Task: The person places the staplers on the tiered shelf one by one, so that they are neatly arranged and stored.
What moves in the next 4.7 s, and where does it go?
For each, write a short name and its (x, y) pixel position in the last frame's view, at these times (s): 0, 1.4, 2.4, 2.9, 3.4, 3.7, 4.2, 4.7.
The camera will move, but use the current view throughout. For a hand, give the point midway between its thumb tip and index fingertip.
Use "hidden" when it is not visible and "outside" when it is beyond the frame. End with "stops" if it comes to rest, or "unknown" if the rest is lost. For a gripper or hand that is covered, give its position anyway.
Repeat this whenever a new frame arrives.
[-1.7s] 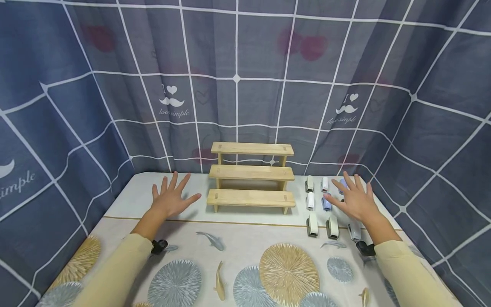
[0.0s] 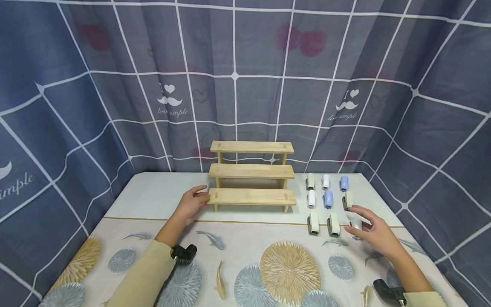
white mini stapler: (356, 227) (356, 227) (352, 224) (345, 217) (328, 212) (320, 208) (303, 203) (288, 196)
right hand: (349, 220) (357, 231) (353, 228) (345, 219) (328, 214) (319, 211) (302, 205) (286, 197)

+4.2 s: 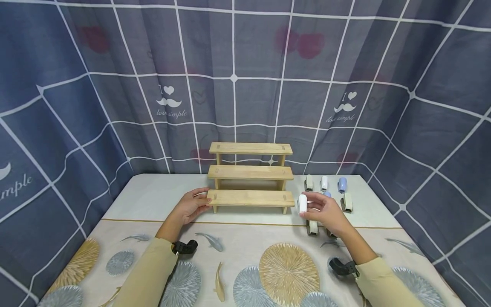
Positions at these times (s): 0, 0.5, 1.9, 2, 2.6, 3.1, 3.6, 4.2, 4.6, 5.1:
white mini stapler: (302, 204) (287, 197) (247, 165) (244, 162) (232, 147) (228, 142) stops
right hand: (301, 206) (285, 198) (243, 166) (241, 164) (228, 148) (224, 143) (222, 143) (223, 143) (226, 143) (234, 149)

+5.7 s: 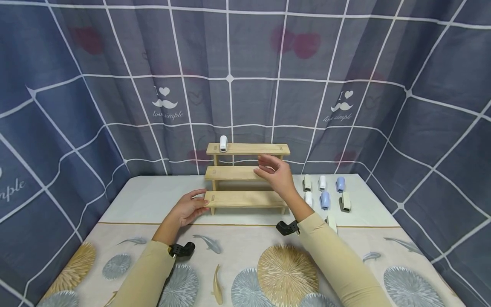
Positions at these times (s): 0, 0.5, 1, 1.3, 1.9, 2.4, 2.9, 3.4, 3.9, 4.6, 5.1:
cream mini stapler: (331, 223) (331, 223) (331, 223) (331, 223) (331, 223) (331, 223) (330, 226) (330, 226) (329, 226) (326, 218) (321, 206)
right hand: (255, 163) (275, 177) (296, 189) (307, 197) (324, 210) (329, 220) (329, 226) (330, 227) (330, 228) (327, 218) (323, 207)

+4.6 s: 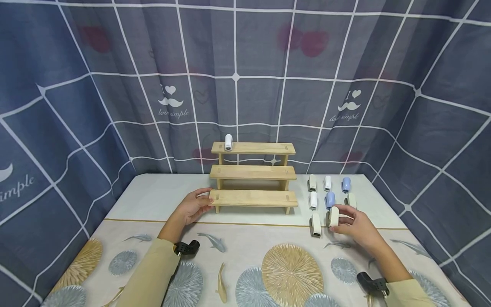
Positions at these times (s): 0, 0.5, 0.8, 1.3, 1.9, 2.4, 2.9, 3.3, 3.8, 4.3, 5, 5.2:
cream mini stapler: (332, 218) (328, 207) (321, 201) (306, 193) (289, 180) (274, 168) (261, 155) (254, 145) stops
right hand: (333, 219) (328, 207) (321, 202) (306, 194) (287, 181) (272, 168) (258, 155) (251, 146) (248, 139) stops

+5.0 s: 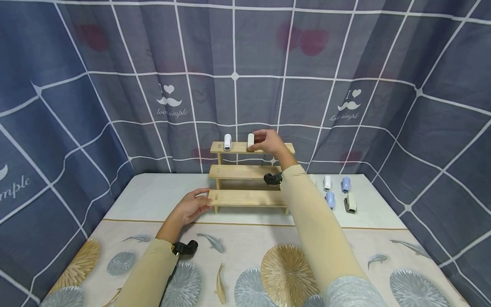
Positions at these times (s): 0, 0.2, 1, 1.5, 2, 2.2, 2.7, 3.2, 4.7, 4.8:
right hand: (249, 141) (249, 142) (266, 142) (285, 154) (297, 172) (300, 181) (310, 197) (314, 211) (314, 227) (314, 227)

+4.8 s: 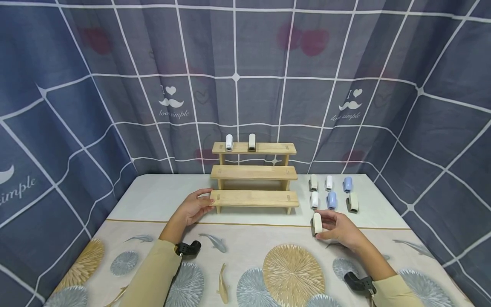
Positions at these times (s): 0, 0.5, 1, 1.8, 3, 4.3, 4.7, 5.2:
cream mini stapler: (316, 224) (315, 223) (308, 215) (298, 191) (286, 154) (278, 142) stops
right hand: (315, 227) (314, 226) (308, 216) (298, 192) (285, 153) (277, 142) stops

